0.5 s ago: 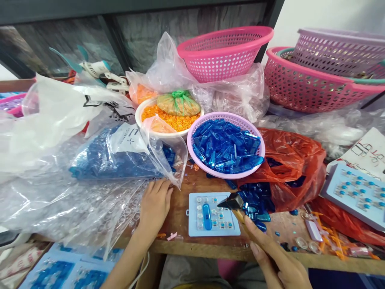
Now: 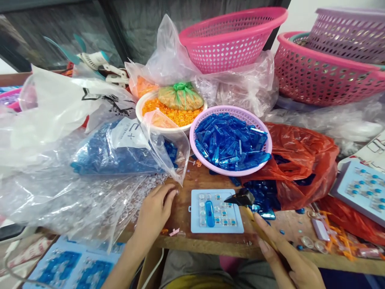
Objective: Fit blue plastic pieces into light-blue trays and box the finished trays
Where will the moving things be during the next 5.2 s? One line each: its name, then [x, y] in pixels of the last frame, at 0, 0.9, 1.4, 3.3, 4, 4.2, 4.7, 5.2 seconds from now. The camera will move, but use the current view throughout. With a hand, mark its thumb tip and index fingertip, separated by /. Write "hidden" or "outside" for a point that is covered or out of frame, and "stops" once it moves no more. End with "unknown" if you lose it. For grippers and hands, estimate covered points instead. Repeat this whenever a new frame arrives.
small hammer with wooden handle: [251, 217] [254, 231] [250, 226] hidden [272, 235] [252, 229] [274, 232] [278, 229]
light-blue plastic tray: [217, 211] [218, 209] [216, 209] [216, 203] stops
left hand: [173, 191]/[176, 188] [223, 211]/[224, 212] [215, 211]/[218, 208] [224, 212]/[228, 215] [223, 212]/[227, 213] [222, 211]/[226, 215] [225, 209]/[230, 208] [228, 201]/[230, 205]
right hand: [264, 243]/[256, 216] [271, 265]/[261, 234] [266, 262]/[255, 232] unknown

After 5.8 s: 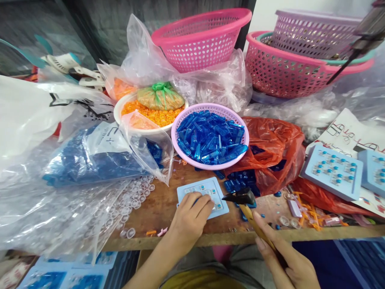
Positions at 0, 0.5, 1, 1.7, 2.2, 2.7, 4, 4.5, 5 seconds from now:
small hammer with wooden handle: [250, 218] [232, 211] [228, 215] [281, 218] [282, 213] [273, 210] [228, 221] [294, 224] [298, 216]
left hand: [210, 207]/[216, 204] [205, 198]/[210, 196] [202, 200]/[211, 193] [246, 214]/[245, 214] [246, 223]/[249, 219] [205, 210]/[213, 202] [205, 210]/[206, 203] [255, 206]/[248, 197] [210, 194]/[216, 188]
right hand: [259, 239]/[252, 214] [251, 240]/[239, 215] [250, 242]/[234, 216] [284, 242]/[287, 214] [285, 238]/[288, 211] [276, 233]/[280, 207] [246, 248]/[235, 224] [292, 245]/[303, 222] [285, 238]/[291, 208]

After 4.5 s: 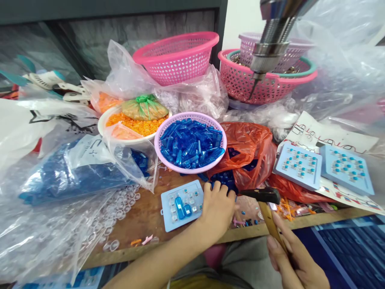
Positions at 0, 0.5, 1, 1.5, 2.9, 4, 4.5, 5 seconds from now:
small hammer with wooden handle: [268, 218] [270, 211] [254, 209] [233, 206] [210, 199] [212, 207] [207, 207] [217, 205]
light-blue plastic tray: [183, 205] [183, 205] [183, 205] [183, 205] [187, 207] [190, 213] stops
long blue plastic piece: [180, 207] [180, 207] [180, 207] [180, 207] [181, 214] [184, 220] stops
short blue plastic piece: [188, 210] [188, 210] [188, 210] [188, 210] [189, 214] [191, 220] stops
short blue plastic piece: hidden [192, 194] [182, 192] [181, 186] [186, 192] [187, 198] [186, 199] [185, 201]
left hand: [238, 206]/[231, 198] [192, 198]/[198, 192] [181, 197]/[188, 195] [183, 190]/[185, 187] [186, 198]/[187, 192] [188, 203]/[188, 198] [187, 201]/[189, 198] [183, 180]/[188, 175]
right hand: [269, 239]/[274, 215] [259, 233]/[266, 204] [254, 230]/[260, 204] [238, 228]/[234, 205] [220, 222]/[206, 202] [223, 231]/[209, 207] [224, 231]/[209, 208] [227, 226]/[217, 204]

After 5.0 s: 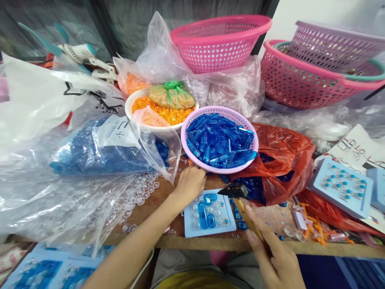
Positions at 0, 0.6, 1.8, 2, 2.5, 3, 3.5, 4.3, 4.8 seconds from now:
small hammer with wooden handle: [242, 210] [267, 218] [245, 220] [255, 224] [241, 218] [242, 218] [241, 215] [270, 239] [273, 231]
short blue plastic piece: hidden [224, 208] [221, 204] [221, 204] [220, 204] [218, 205] [218, 205] [219, 200] [218, 200]
left hand: [202, 176]/[208, 172] [222, 200]/[229, 208] [223, 215]/[223, 195] [222, 215]/[222, 196] [222, 214]/[222, 195] [137, 231]/[140, 227] [172, 212]/[177, 204] [219, 220]/[229, 215] [216, 220]/[228, 210]
right hand: [251, 234]/[246, 209] [273, 243]/[272, 217] [259, 250]/[252, 225] [264, 251]/[258, 226] [259, 254]/[251, 228] [256, 248]/[249, 222] [252, 242]/[244, 218] [275, 265]/[274, 243] unknown

